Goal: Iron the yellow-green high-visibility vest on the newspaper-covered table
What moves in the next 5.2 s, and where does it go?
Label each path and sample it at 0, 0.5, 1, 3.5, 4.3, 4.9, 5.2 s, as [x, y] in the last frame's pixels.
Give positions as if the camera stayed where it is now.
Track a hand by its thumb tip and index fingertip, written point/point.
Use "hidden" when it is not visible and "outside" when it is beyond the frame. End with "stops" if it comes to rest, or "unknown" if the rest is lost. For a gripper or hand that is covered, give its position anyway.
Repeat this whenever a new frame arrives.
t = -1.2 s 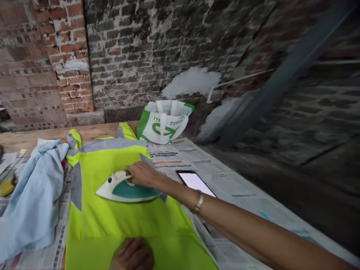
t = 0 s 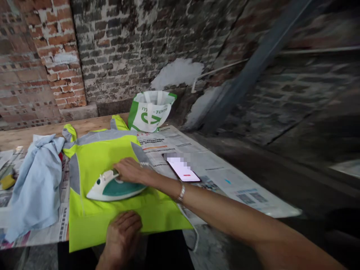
white and teal steam iron: [116, 187] [117, 157] [120, 154] [106, 147] [119, 195] [119, 164] [115, 140]
left hand: [137, 230]/[144, 225] [137, 229]/[145, 223] [137, 227]/[144, 223] [142, 232]/[146, 229] [141, 240]/[143, 230] [106, 201]/[92, 180] [109, 202]/[95, 181]
right hand: [117, 176]/[117, 172] [119, 149]/[119, 146] [121, 148]/[121, 145] [106, 142]/[106, 138] [122, 183]/[120, 180] [120, 154]/[119, 152] [117, 133]/[118, 131]

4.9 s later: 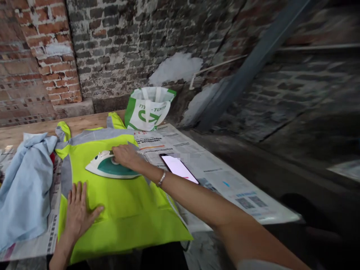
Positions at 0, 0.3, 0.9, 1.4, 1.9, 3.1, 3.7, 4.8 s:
white and teal steam iron: [113, 167] [110, 139] [121, 180] [113, 162] [110, 148] [101, 152] [111, 192] [120, 180]
right hand: [115, 156]/[114, 153] [112, 132]/[113, 130] [122, 170]/[121, 168] [114, 152]/[114, 150] [109, 142]/[110, 138] [101, 144]/[100, 141] [112, 179]/[111, 175] [120, 171]/[120, 168]

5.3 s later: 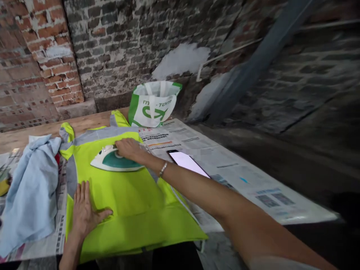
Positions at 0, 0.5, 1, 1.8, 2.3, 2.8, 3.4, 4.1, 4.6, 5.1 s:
white and teal steam iron: [117, 159] [113, 141] [122, 190] [104, 144] [120, 190] [119, 178] [115, 138] [126, 195] [113, 149] [116, 149]
left hand: [106, 208]/[86, 182] [106, 210]/[88, 182] [104, 208]/[83, 183] [109, 212]/[88, 184] [80, 191]/[73, 180] [86, 194]/[76, 180] [103, 204]/[86, 180] [105, 207]/[85, 181] [107, 212]/[87, 183] [108, 213]/[87, 182]
right hand: [118, 150]/[117, 148] [113, 135]/[113, 131] [122, 178]/[121, 175] [105, 137]/[104, 135] [118, 180]/[118, 176] [121, 168]/[120, 164] [117, 131]/[117, 127] [128, 184]/[127, 180] [115, 141]/[114, 138] [117, 143]/[117, 138]

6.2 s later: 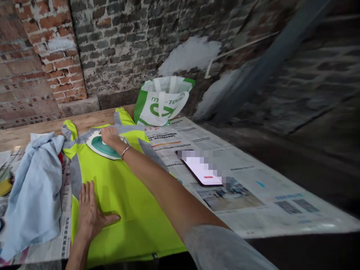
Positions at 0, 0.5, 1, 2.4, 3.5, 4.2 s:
white and teal steam iron: [105, 146] [119, 182] [98, 154] [121, 138] [124, 163] [123, 143]
left hand: [114, 214]/[91, 183] [111, 207]/[86, 181] [112, 209]/[89, 181] [111, 209]/[90, 180] [111, 210]/[90, 182] [111, 212]/[92, 182]
right hand: [105, 134]/[104, 134] [118, 166]/[115, 168] [97, 141]/[94, 143] [122, 133]/[121, 126] [127, 153]/[125, 149] [123, 137]/[122, 132]

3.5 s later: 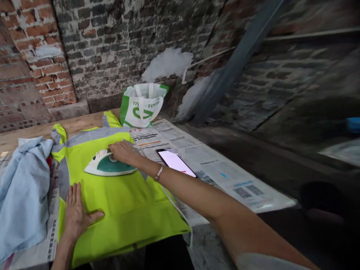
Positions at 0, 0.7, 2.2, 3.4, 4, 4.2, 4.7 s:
white and teal steam iron: [110, 164] [109, 145] [104, 154] [91, 149] [116, 198] [114, 189] [106, 143]
left hand: [98, 210]/[77, 184] [98, 212]/[79, 184] [101, 215]/[79, 186] [102, 212]/[79, 184] [89, 198]/[71, 181] [90, 199]/[72, 182] [98, 211]/[78, 184]
right hand: [112, 154]/[110, 151] [109, 140]/[109, 135] [103, 147]/[104, 143] [90, 139]/[89, 138] [118, 184]/[117, 180] [115, 177]/[114, 171] [106, 136]/[105, 133]

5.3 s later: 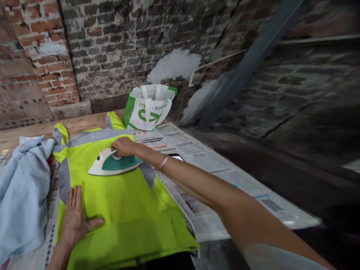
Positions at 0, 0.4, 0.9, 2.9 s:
white and teal steam iron: [115, 163] [120, 200] [99, 154] [116, 160]
left hand: [98, 216]/[79, 187] [112, 259]/[108, 231] [118, 260]/[117, 236] [120, 256]/[116, 230]
right hand: [116, 156]/[114, 152] [122, 187]/[118, 183] [99, 142]/[99, 143] [116, 153]/[114, 149]

